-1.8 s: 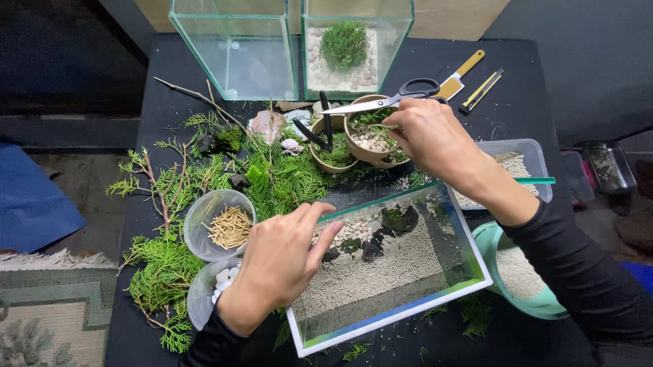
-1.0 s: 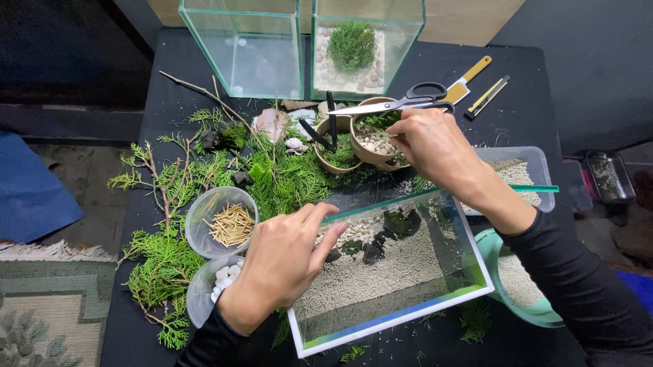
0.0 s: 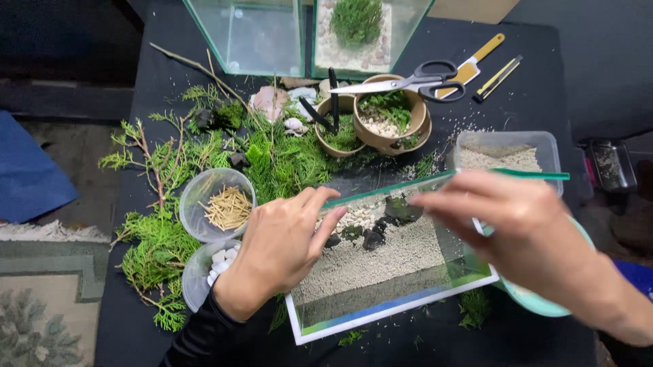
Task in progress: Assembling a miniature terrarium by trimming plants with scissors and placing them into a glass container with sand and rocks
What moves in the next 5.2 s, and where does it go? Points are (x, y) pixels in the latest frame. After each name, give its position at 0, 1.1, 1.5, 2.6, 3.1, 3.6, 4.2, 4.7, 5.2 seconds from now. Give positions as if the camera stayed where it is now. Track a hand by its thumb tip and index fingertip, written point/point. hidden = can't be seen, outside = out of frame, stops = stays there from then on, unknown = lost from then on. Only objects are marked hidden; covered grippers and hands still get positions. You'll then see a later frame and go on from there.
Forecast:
metal tweezers: hidden hidden hidden (390, 118) (386, 118) (414, 115) hidden hidden hidden
right hand: (441, 219)/(414, 201) (397, 213)/(392, 209) (393, 213)/(395, 217) (401, 124)/(397, 110) (398, 127)/(394, 114) (420, 120)/(414, 110) (416, 215)/(407, 216) (399, 208)/(398, 206) (435, 213)/(400, 203)

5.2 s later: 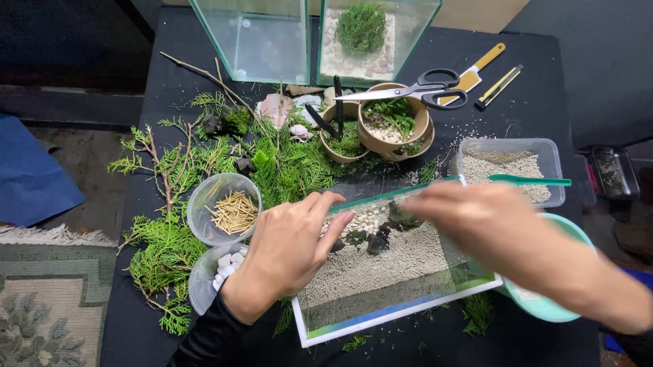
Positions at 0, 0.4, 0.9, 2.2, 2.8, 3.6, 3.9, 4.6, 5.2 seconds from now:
metal tweezers: hidden (411, 113) (400, 112) (391, 119) (422, 185) hidden hidden (395, 115) (391, 115)
right hand: (436, 218)/(402, 208) (423, 124)/(415, 109) (405, 117)/(400, 106) (395, 124)/(392, 118) (450, 200)/(433, 185) (404, 219)/(405, 215) (413, 217)/(402, 219) (411, 115)/(400, 111) (400, 110)/(398, 108)

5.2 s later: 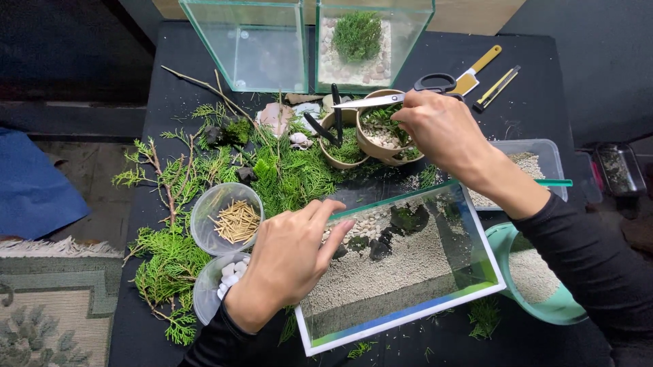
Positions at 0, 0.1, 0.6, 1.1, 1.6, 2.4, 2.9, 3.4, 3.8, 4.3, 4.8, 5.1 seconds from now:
metal tweezers: (390, 122) (390, 122) (429, 140) hidden hidden hidden hidden hidden (397, 120) (388, 124) (392, 123) (423, 173)
right hand: (399, 118)/(397, 115) (399, 119)/(396, 114) (424, 154)/(414, 137) (418, 226)/(416, 220) (412, 224)/(409, 219) (411, 229)/(405, 225) (410, 225)/(407, 222) (496, 179)/(433, 149) (410, 121)/(400, 112) (405, 125)/(394, 114) (407, 126)/(396, 118) (463, 185)/(432, 164)

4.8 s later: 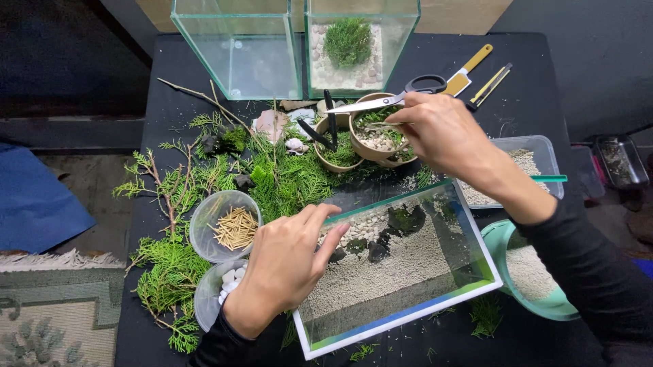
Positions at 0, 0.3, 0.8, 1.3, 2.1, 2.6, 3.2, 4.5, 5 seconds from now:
metal tweezers: (384, 125) (414, 174) hidden hidden (410, 127) (388, 119) (390, 127) hidden hidden
right hand: (399, 128)/(388, 120) (453, 185)/(422, 165) (419, 229)/(413, 234) (415, 225)/(407, 225) (432, 134)/(416, 121) (408, 125)/(401, 118) (399, 132)/(394, 121) (432, 231)/(418, 233) (418, 230)/(409, 223)

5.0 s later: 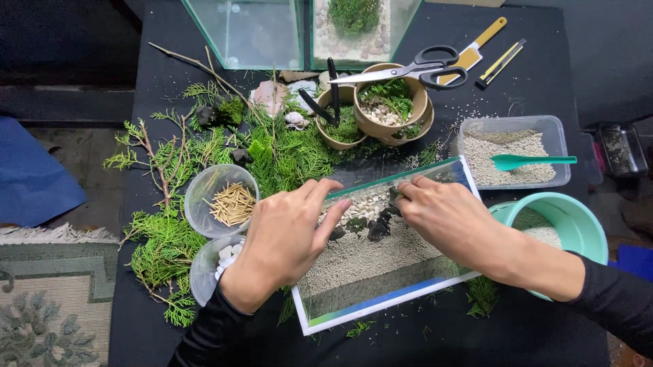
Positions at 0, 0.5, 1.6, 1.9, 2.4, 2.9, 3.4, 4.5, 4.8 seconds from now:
right hand: (420, 210)/(411, 203) (418, 211)/(406, 199) (409, 99)/(407, 94) (408, 98)/(405, 91) (407, 97)/(402, 89) (410, 103)/(402, 93) (408, 99)/(402, 94) (418, 210)/(413, 204) (412, 210)/(412, 211)

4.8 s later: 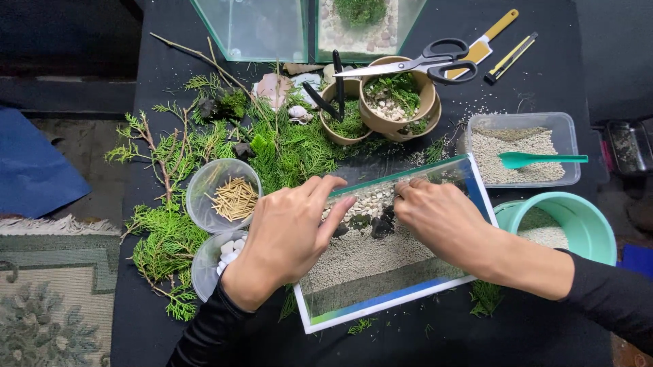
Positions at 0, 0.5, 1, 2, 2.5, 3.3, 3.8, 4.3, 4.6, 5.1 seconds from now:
metal tweezers: hidden hidden hidden (414, 99) (406, 99) (406, 99) (409, 99) (420, 200) (413, 195) hidden
right hand: (417, 208)/(416, 210) (415, 206)/(412, 203) (419, 211)/(407, 205) (421, 102)/(420, 94) (414, 100)/(412, 94) (413, 102)/(413, 93) (418, 103)/(416, 95) (444, 210)/(437, 205) (446, 204)/(433, 205) (448, 197)/(429, 189)

